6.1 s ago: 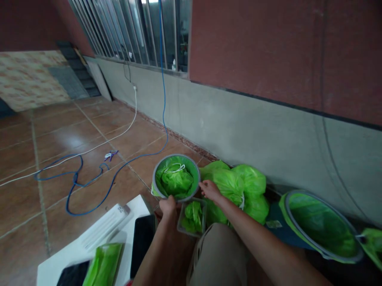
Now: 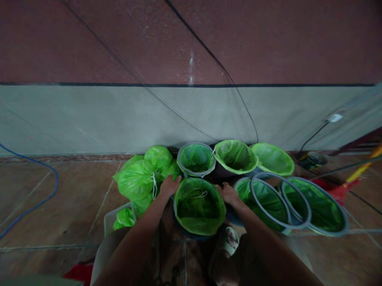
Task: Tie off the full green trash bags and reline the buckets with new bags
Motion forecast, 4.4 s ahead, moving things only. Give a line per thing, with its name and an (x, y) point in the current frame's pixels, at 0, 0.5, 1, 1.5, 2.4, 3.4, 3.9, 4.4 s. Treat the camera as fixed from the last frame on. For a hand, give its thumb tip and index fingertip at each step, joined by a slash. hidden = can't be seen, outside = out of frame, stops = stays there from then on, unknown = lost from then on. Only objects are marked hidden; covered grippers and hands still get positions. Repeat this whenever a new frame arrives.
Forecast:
green drawstring trash bag: (199, 207) (201, 203) (194, 201) (193, 204) (202, 207) stops
left hand: (179, 177)/(174, 178) (178, 178)/(182, 173) (166, 181)/(169, 173) (169, 176)/(170, 175) (179, 193)/(174, 183) (180, 189)/(184, 193) (187, 210)/(182, 193) (179, 202)/(182, 201)
right hand: (217, 186)/(221, 185) (218, 182)/(215, 177) (219, 182)/(221, 176) (221, 186)/(220, 189) (222, 196)/(224, 199) (215, 191)/(215, 187) (220, 189)/(220, 190) (221, 190)/(220, 190)

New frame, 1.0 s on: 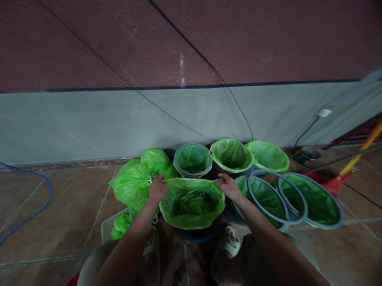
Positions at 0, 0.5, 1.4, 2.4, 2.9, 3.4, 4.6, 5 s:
green drawstring trash bag: (192, 203) (192, 207) (200, 209) stops
left hand: (163, 185)/(166, 177) (165, 179)/(167, 178) (176, 197)/(171, 186) (178, 191)/(182, 196) (185, 213)/(180, 196) (178, 205)/(180, 204) (191, 197)/(178, 189) (193, 206)/(187, 195)
right hand: (216, 182)/(218, 176) (219, 187)/(218, 189) (220, 196)/(223, 199) (213, 192)/(213, 188) (218, 190)/(218, 190) (219, 191)/(218, 190) (208, 198)/(213, 196) (212, 200)/(209, 198)

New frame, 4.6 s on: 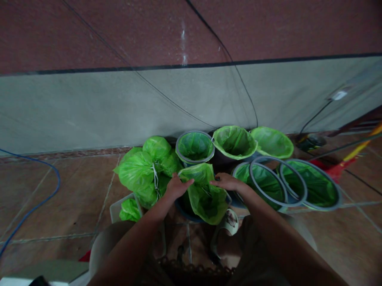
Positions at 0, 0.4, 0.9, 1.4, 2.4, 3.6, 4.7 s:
green drawstring trash bag: (204, 193) (203, 192) (203, 189) (201, 184) (203, 190) (195, 194) (195, 196)
left hand: (193, 181)/(180, 175) (195, 190)/(189, 180) (186, 189)/(186, 192) unknown
right hand: (210, 183)/(214, 181) (213, 185)/(211, 183) (218, 182)/(214, 176) (233, 173)/(233, 172) (227, 195)/(223, 188) (221, 166)/(217, 158) (199, 168)/(193, 169)

